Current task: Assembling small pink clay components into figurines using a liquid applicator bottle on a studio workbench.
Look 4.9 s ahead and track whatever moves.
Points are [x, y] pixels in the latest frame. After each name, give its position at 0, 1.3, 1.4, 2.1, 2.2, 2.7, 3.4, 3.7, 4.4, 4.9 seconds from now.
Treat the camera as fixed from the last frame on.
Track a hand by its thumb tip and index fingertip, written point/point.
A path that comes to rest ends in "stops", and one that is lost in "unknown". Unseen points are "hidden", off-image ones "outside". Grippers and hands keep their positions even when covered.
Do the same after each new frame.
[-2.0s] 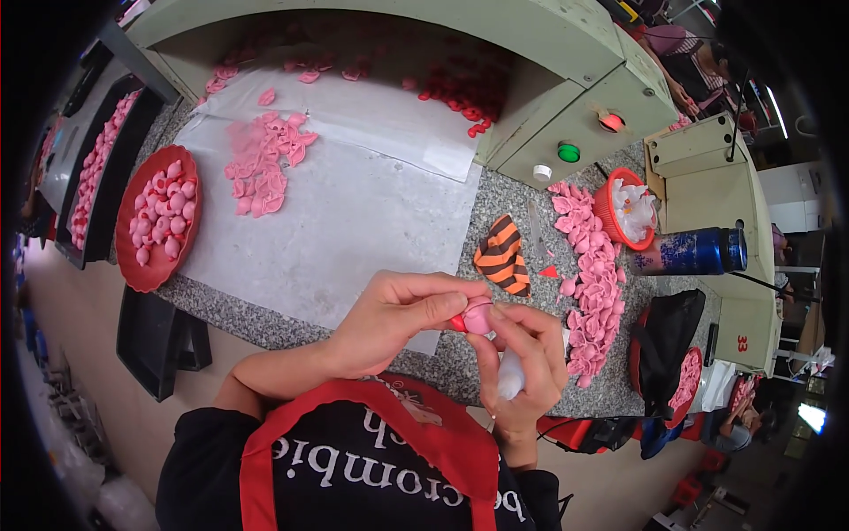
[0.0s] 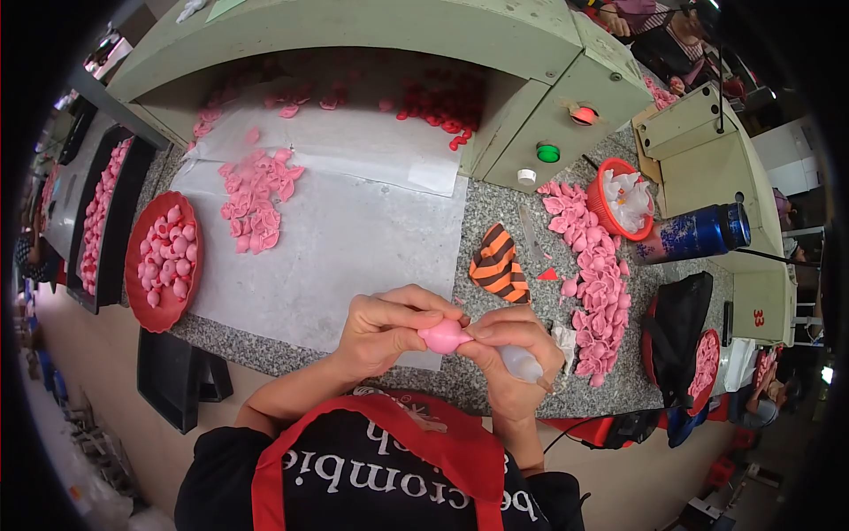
pink figurine with red feet: [444, 336] [455, 247] [460, 244] [447, 236] [444, 232] [453, 231] [470, 249] [466, 257] [463, 278] [470, 288]
small translucent applicator bottle: [523, 364] [489, 272] [493, 268] [471, 257] [468, 255] [482, 254] [502, 268] [498, 279] [523, 309] [516, 302]
left hand: [417, 344]/[434, 319] [447, 247]/[458, 225] [448, 242]/[458, 221] [433, 233]/[441, 216] [429, 230]/[436, 213] [436, 225]/[441, 208] [457, 249]/[464, 231] [453, 257]/[460, 237] [455, 275]/[473, 256] [452, 273]/[481, 268]
right hand: [461, 342]/[477, 331] [464, 263]/[481, 240] [466, 257]/[481, 235] [451, 246]/[462, 227] [449, 243]/[462, 225] [464, 244]/[481, 222] [475, 258]/[481, 232] [470, 266]/[479, 241] [476, 289]/[490, 261] [482, 296]/[479, 268]

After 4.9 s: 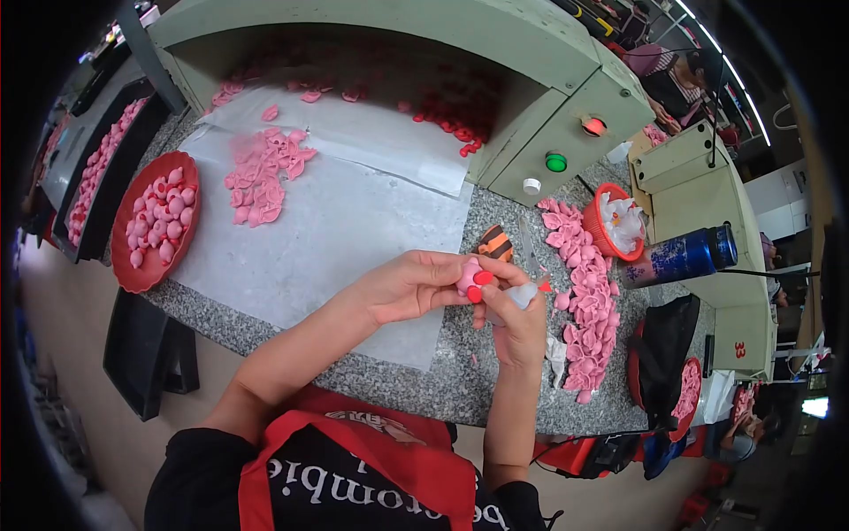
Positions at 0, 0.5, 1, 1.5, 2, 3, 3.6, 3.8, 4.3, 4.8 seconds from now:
small translucent applicator bottle: [517, 297] [513, 290] [527, 293] [496, 318] [497, 321] [521, 298] [514, 296] [512, 294] [506, 292] [518, 303]
left hand: [457, 261]/[484, 263] [459, 268]/[478, 266] [461, 272]/[484, 260] [459, 289]/[474, 262] [457, 273]/[473, 261] [463, 296]/[482, 264] [461, 281]/[480, 267] [461, 285]/[481, 266] [460, 280]/[477, 261] [462, 300]/[482, 255]
right hand: [484, 288]/[482, 262] [482, 288]/[485, 270] [491, 279]/[508, 257] [465, 293]/[492, 269] [467, 289]/[489, 271] [486, 298]/[483, 263] [480, 299]/[480, 262] [476, 297]/[477, 261] [474, 290]/[476, 257] [484, 291]/[492, 262]

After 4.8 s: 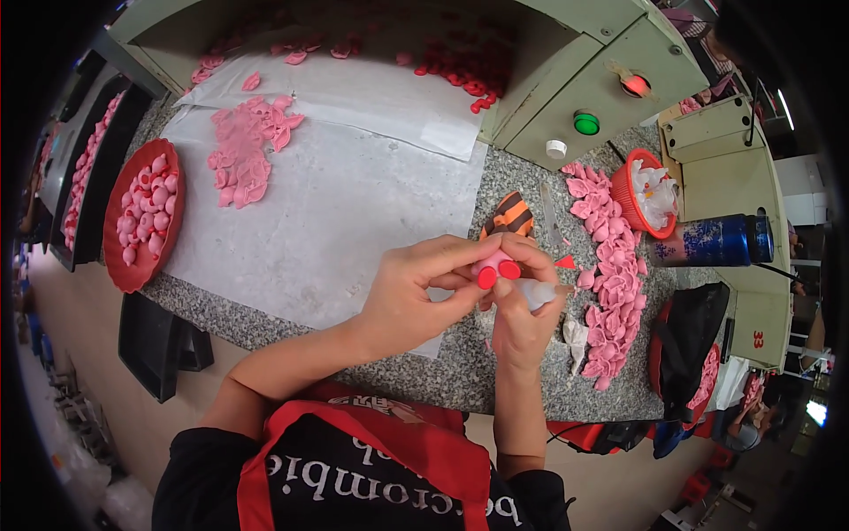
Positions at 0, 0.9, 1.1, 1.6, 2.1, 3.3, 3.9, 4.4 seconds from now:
pink figurine with red feet: [495, 268] [497, 273] [485, 273] [486, 265] [473, 267] [466, 271] [486, 273] [485, 272]
small translucent applicator bottle: [537, 293] [554, 320] [540, 313] [532, 313] [519, 317] [518, 332] [535, 283] [533, 283]
left hand: [472, 287]/[496, 236] [474, 294]/[496, 249] [476, 291]/[497, 243] [482, 283]/[494, 240] [471, 294]/[488, 246] [471, 297]/[479, 263] [471, 264]/[493, 246] [472, 265]/[494, 252]
right hand: [498, 279]/[508, 243] [505, 295]/[519, 267] [494, 289]/[509, 274] [489, 282]/[506, 277] [475, 291]/[499, 281] [477, 292]/[512, 279] [501, 278]/[492, 233] [491, 283]/[488, 238]

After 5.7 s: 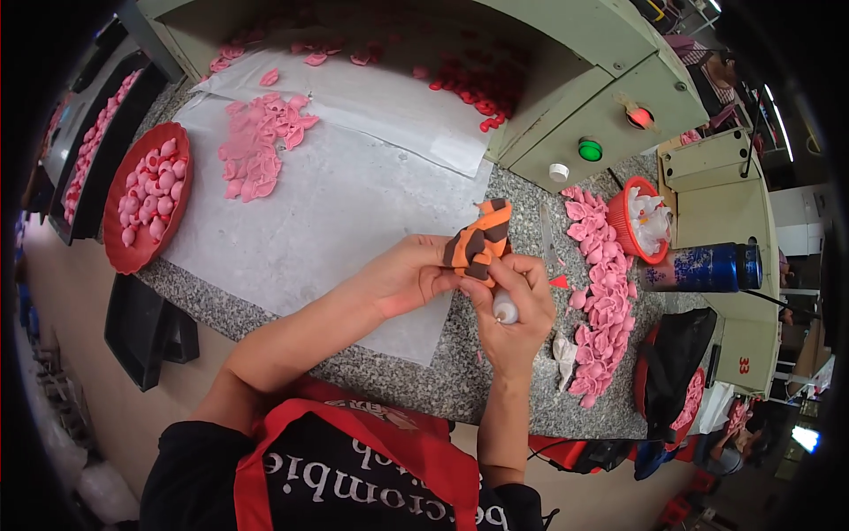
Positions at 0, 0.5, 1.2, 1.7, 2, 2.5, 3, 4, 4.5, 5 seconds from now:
pink figurine with red feet: hidden [485, 265] [486, 282] [486, 284] [484, 283] [484, 265] [491, 275] [498, 266] [493, 278] [487, 291]
small translucent applicator bottle: [504, 308] [551, 308] [530, 304] [527, 299] [526, 298] [526, 304] [534, 316] [537, 316] [530, 331] [535, 300]
orange and brown striped cloth: [480, 242] [462, 302] stops
left hand: [460, 248]/[484, 247] [463, 249]/[494, 255] [476, 269]/[493, 274] [479, 276]/[493, 268] [481, 278]/[494, 267] [474, 262]/[482, 243] [471, 261]/[488, 250] [475, 263]/[496, 246] [479, 298]/[501, 256] [478, 286]/[503, 263]
right hand: [467, 282]/[490, 260] [508, 310]/[522, 271] [495, 294]/[492, 251] [491, 297]/[491, 254] [489, 294]/[490, 253] [489, 279]/[496, 249] [488, 290]/[505, 258] [489, 288]/[513, 262] [491, 294]/[510, 271] [518, 287]/[509, 256]

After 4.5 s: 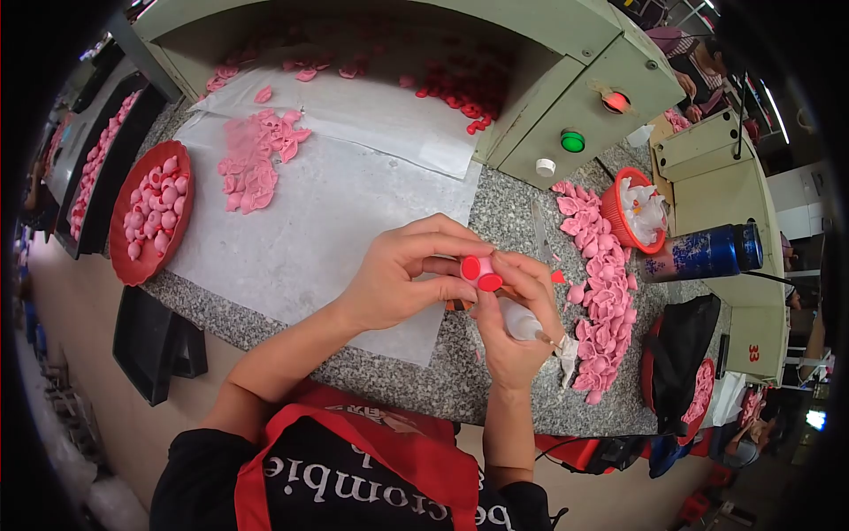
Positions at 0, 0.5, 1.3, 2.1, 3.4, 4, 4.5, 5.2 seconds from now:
small translucent applicator bottle: [521, 323] [526, 294] [516, 293] [510, 287] [513, 287] [507, 286] [507, 284] [515, 317]
left hand: [468, 293]/[486, 250] [465, 280]/[490, 257] [465, 283]/[485, 262] [466, 275]/[486, 262] [466, 273]/[488, 256] [464, 274]/[487, 259] [466, 268]/[488, 255] [457, 262]/[480, 251]
right hand: [480, 289]/[497, 264] [507, 281]/[498, 252] [480, 290]/[474, 262] [478, 283]/[468, 259] [484, 281]/[471, 257] [482, 282]/[468, 261] [483, 275]/[470, 258] [473, 283]/[490, 276]

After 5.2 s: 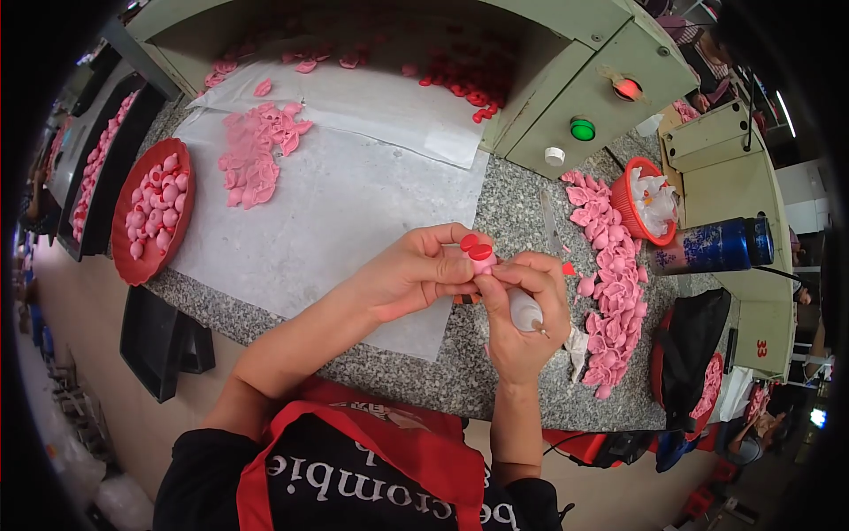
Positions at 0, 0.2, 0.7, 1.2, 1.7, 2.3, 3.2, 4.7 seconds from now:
pink figurine with red feet: [479, 255] [482, 257] [498, 263] [495, 263] [418, 209] hidden hidden hidden
small translucent applicator bottle: [525, 312] [523, 308] [546, 284] [546, 289] [514, 277] [482, 258] [477, 113] [492, 299]
pink half-shell piece: hidden hidden hidden hidden hidden hidden [355, 181] [446, 258]
left hand: [465, 256]/[489, 244] [467, 249]/[490, 251] [475, 258]/[485, 251] [479, 274]/[491, 243] [409, 216]/[403, 184] [281, 125]/[270, 109] [331, 179]/[366, 151] [447, 272]/[458, 244]
right hand: [482, 277]/[499, 270] [486, 275]/[501, 268] [507, 275]/[510, 249] [519, 276]/[518, 250] [482, 263]/[485, 238] [453, 254]/[454, 248] [443, 110]/[453, 117] [446, 288]/[466, 253]

